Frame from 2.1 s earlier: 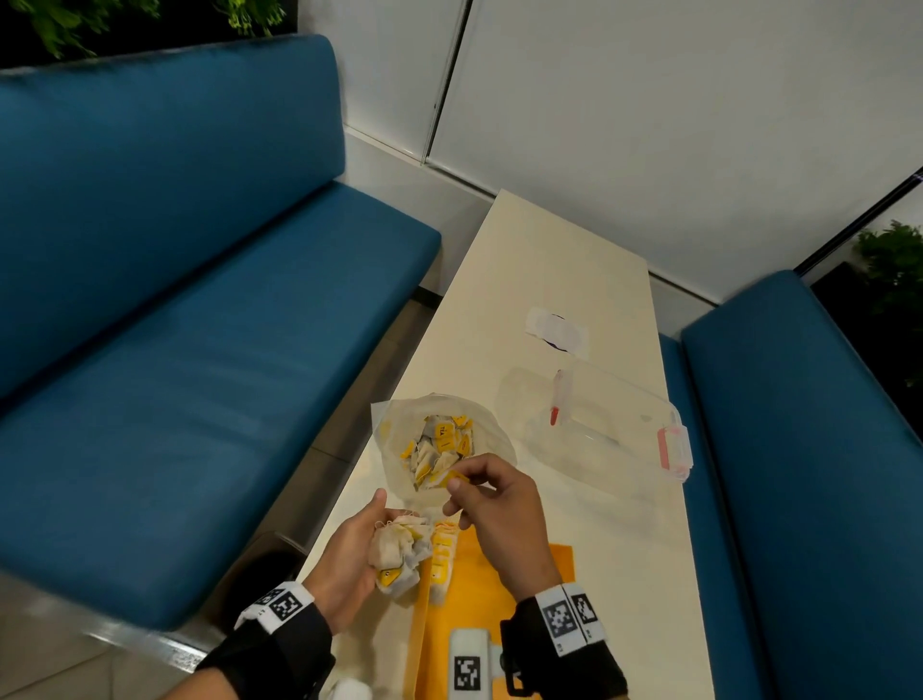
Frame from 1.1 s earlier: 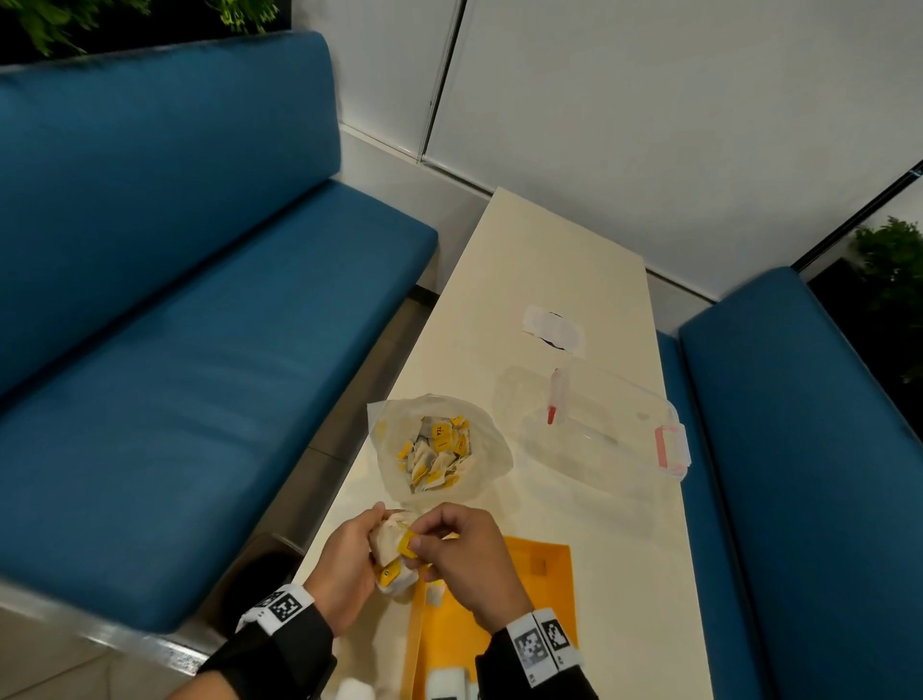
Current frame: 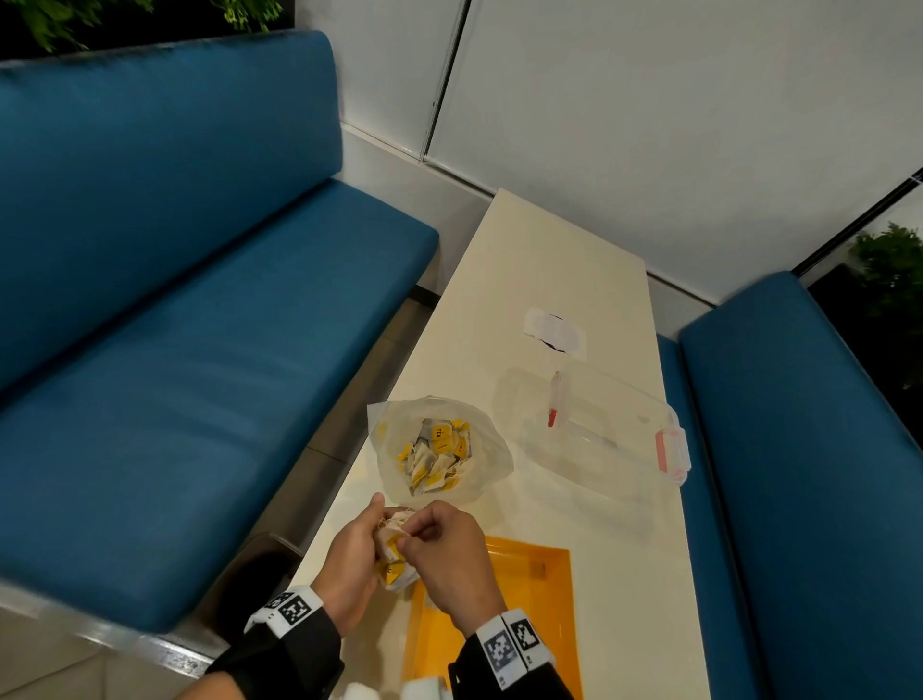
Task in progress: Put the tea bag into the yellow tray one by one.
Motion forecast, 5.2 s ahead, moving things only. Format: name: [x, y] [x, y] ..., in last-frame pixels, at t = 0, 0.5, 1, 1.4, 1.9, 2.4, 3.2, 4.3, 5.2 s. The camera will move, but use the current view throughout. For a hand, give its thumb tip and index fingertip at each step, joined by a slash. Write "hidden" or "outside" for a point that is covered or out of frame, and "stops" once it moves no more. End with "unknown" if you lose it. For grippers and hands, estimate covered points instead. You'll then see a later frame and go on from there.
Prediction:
bunch of tea bags: [394, 551] [389, 552] [392, 571] [395, 556] [396, 553] [382, 557] [378, 547] [397, 557] [398, 566]
tea bag with yellow tag: [398, 544] [449, 548] [438, 609] [435, 595] [435, 591] [435, 590] hidden hidden hidden
tea bag with yellow tag: hidden hidden hidden hidden hidden hidden [388, 552] [437, 624] [435, 608]
left hand: [382, 495]/[416, 519] [385, 505]/[417, 525] [409, 528]/[410, 529] [425, 589]/[411, 546] [426, 593]/[412, 548] [379, 512]/[401, 530] [383, 507]/[407, 519] [440, 587]/[417, 553] [403, 560]/[415, 550]
right hand: [402, 539]/[403, 533] [460, 537]/[463, 538] [443, 601]/[444, 596] [444, 585]/[434, 584] [441, 578]/[430, 570] [447, 554]/[450, 544] [395, 560]/[381, 547] [441, 617]/[448, 608] [444, 569]/[449, 560]

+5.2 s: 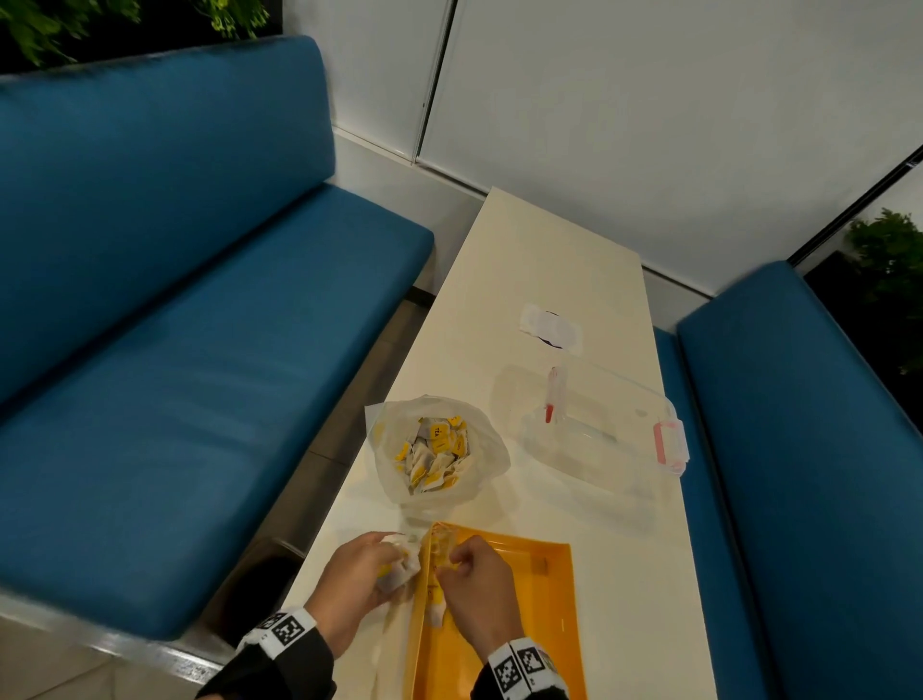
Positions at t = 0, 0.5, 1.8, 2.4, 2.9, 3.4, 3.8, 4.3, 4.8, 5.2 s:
bunch of tea bags: [398, 564] [401, 550] [397, 546] [381, 550] [395, 565] [402, 573] [403, 572] [399, 575] [400, 565] [395, 559]
tea bag with yellow tag: hidden hidden [430, 543] [447, 549] [441, 622] [435, 622] [433, 612] [433, 620] stops
tea bag with yellow tag: hidden hidden hidden hidden hidden hidden hidden [410, 562] [432, 548] [436, 546]
left hand: [403, 559]/[415, 548] [394, 503]/[424, 533] [425, 556]/[431, 529] [387, 555]/[406, 536] [425, 571]/[417, 577] [433, 598]/[419, 585] [432, 597]/[419, 584] [396, 504]/[424, 535] [434, 551]/[439, 560] [428, 557]/[432, 553]
right hand: [445, 567]/[449, 557] [405, 545]/[402, 520] [434, 550]/[441, 547] [455, 550]/[460, 551] [448, 612]/[452, 608] [436, 608]/[445, 605] [438, 601]/[441, 596] [419, 553]/[432, 545] [440, 552]/[446, 544] [447, 545]/[454, 550]

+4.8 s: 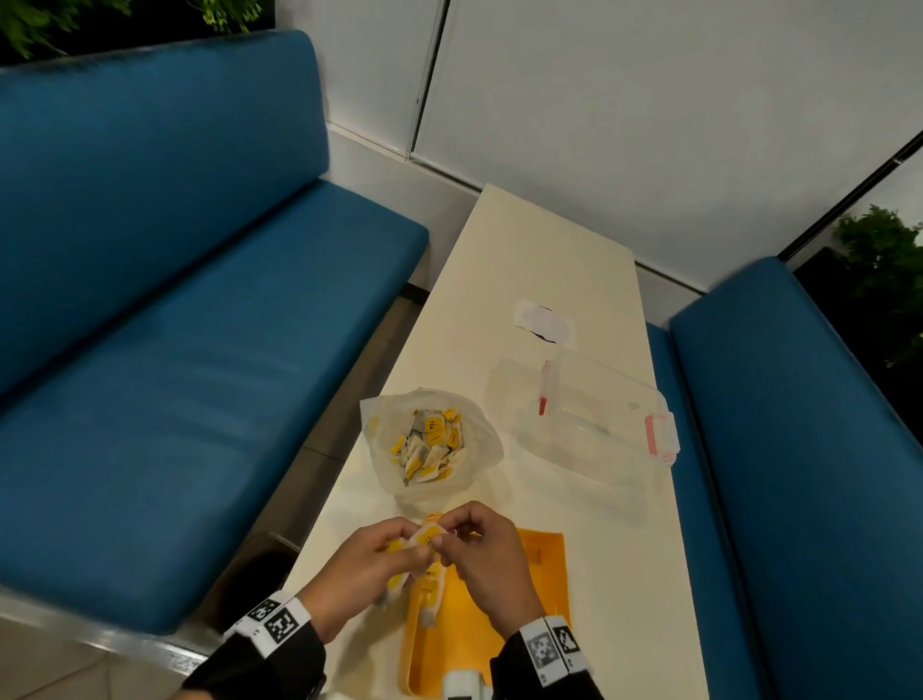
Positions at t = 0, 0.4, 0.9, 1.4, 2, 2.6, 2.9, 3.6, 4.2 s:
bunch of tea bags: [395, 554] [391, 549] [394, 558] [397, 567] [397, 568] [385, 581] [398, 582] [382, 552] [371, 568]
tea bag with yellow tag: [427, 537] [431, 535] [457, 553] [433, 613] [429, 606] [423, 615] hidden hidden hidden
tea bag with yellow tag: hidden hidden hidden hidden hidden [396, 568] [409, 571] [408, 586] [448, 604]
left hand: [429, 540]/[434, 549] [423, 545]/[427, 542] [403, 549]/[410, 554] [431, 581]/[415, 566] [427, 577]/[416, 562] [381, 498]/[412, 533] [412, 544]/[427, 536] [404, 574]/[405, 533] [395, 572]/[397, 553]
right hand: [435, 541]/[441, 533] [441, 534]/[448, 539] [464, 565]/[473, 563] [429, 615]/[439, 605] [430, 596]/[438, 592] [405, 569]/[422, 565] [398, 578]/[421, 557] [418, 570]/[425, 572] [455, 584]/[460, 583]

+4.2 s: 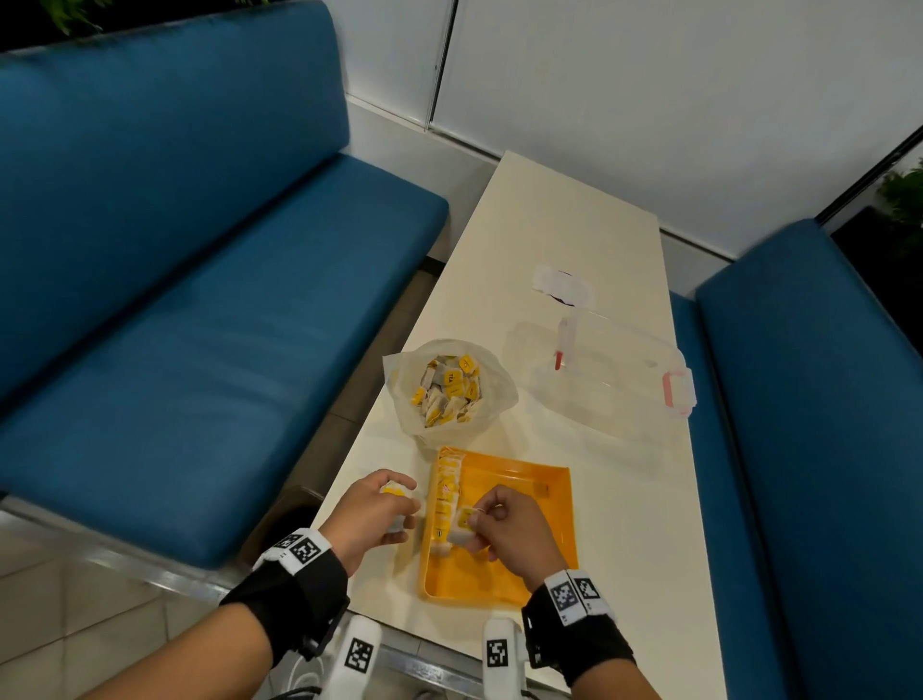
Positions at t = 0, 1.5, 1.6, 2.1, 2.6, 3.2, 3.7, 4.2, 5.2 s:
bunch of tea bags: [394, 499] [415, 489] [415, 484] hidden hidden hidden hidden hidden hidden
tea bag with yellow tag: [464, 528] [444, 551] [444, 551] [444, 551] [444, 551] hidden hidden hidden hidden
tea bag with yellow tag: hidden [428, 485] [429, 483] [435, 486] [477, 475] [447, 559] [442, 559] [446, 564] hidden
tea bag with yellow tag: hidden hidden hidden [403, 483] [398, 484] [415, 500] [416, 500] [424, 490] [456, 565]
left hand: [416, 503]/[418, 488] [417, 501]/[434, 470] [423, 498]/[435, 469] [429, 504]/[433, 477] [419, 492]/[421, 487] [440, 524]/[427, 512] [439, 523]/[428, 508] [429, 503]/[443, 464] [442, 531]/[428, 505]
right hand: [471, 517]/[477, 517] [430, 484]/[442, 479] [429, 491]/[436, 481] [439, 484]/[450, 483] [478, 485]/[492, 485] [453, 558]/[460, 542] [457, 553]/[453, 539] [435, 487]/[439, 471] [463, 556]/[470, 548]

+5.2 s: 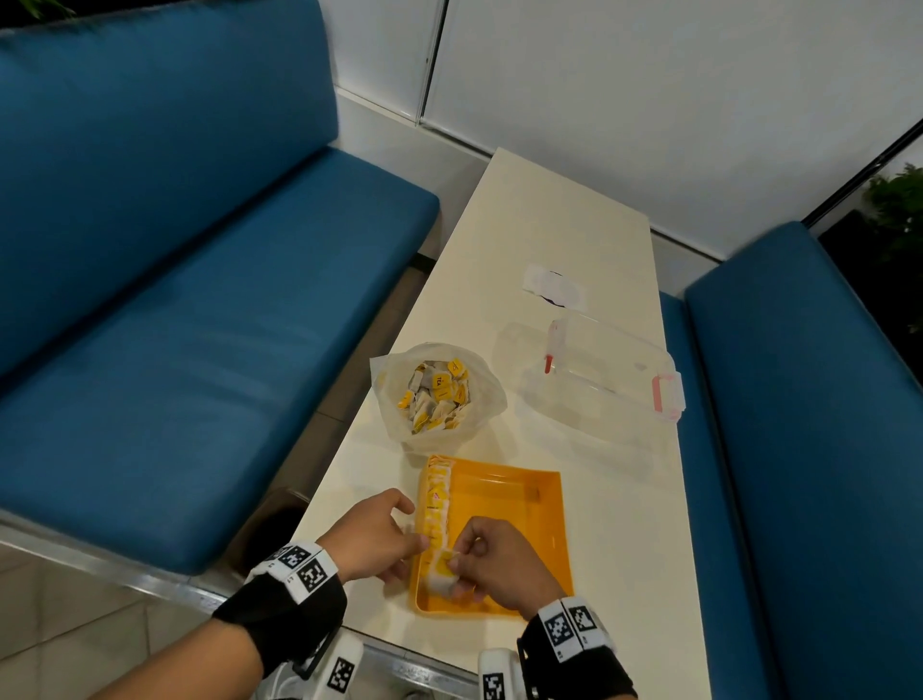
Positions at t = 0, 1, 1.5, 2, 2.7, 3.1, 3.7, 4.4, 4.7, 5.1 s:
bunch of tea bags: hidden hidden hidden hidden hidden [460, 384] [410, 487] [401, 503] [391, 501] [382, 499]
tea bag with yellow tag: hidden hidden hidden hidden hidden hidden [443, 472] [438, 482] [452, 503] [455, 518]
left hand: [429, 540]/[415, 513] [432, 524]/[423, 509] [451, 418]/[433, 406] [439, 419]/[433, 398] [456, 401]/[456, 403] [473, 393]/[468, 396] [433, 457]/[444, 464] [420, 467]/[437, 483] [407, 462]/[422, 479] [399, 462]/[412, 474]
right hand: [451, 566]/[458, 557] [444, 532]/[457, 527] [480, 407]/[478, 409] [492, 410]/[487, 412] [508, 405]/[500, 408] [512, 398]/[508, 398] [436, 481]/[431, 461] [455, 473]/[450, 461] [467, 488]/[465, 485] [486, 517]/[459, 506]

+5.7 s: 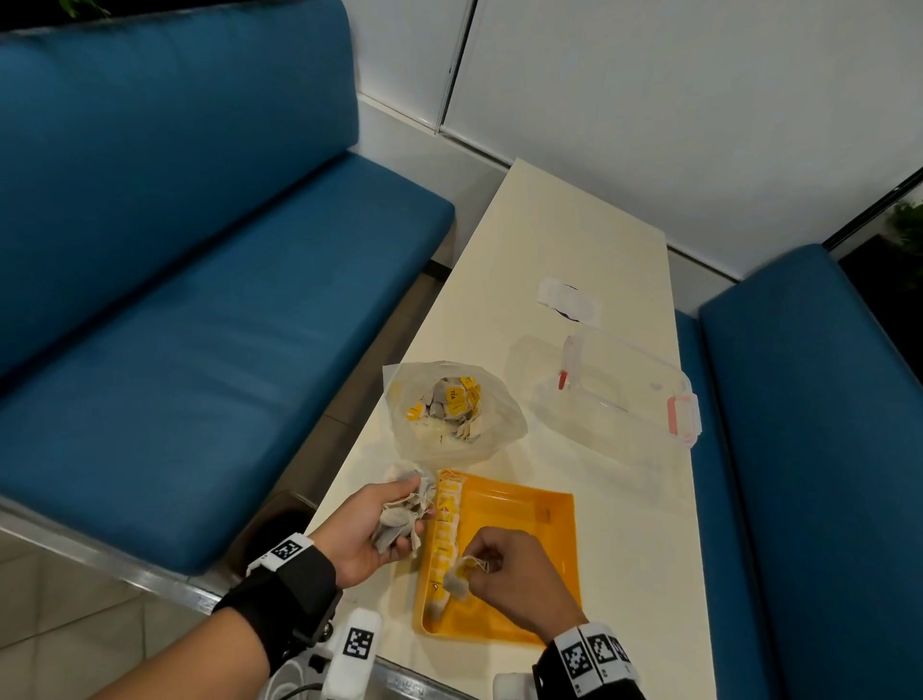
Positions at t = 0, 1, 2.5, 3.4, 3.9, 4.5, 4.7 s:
bunch of tea bags: [402, 514] [417, 516] [398, 511] [420, 515] [428, 511] [430, 507] [437, 506]
tea bag with yellow tag: [459, 579] [436, 612] stops
tea bag with yellow tag: hidden hidden [475, 514] [472, 496] [471, 489] stops
left hand: [422, 477]/[433, 493] [436, 484]/[445, 499] [411, 475]/[428, 491] [439, 493]/[451, 502] [447, 492]/[455, 501] [451, 489]/[458, 498] [458, 489]/[466, 496]
right hand: [467, 577]/[462, 570] [430, 628]/[456, 583] [501, 535]/[484, 517] [488, 487]/[483, 489] [483, 479]/[485, 481] [498, 481]/[498, 473] [493, 477]/[491, 469]

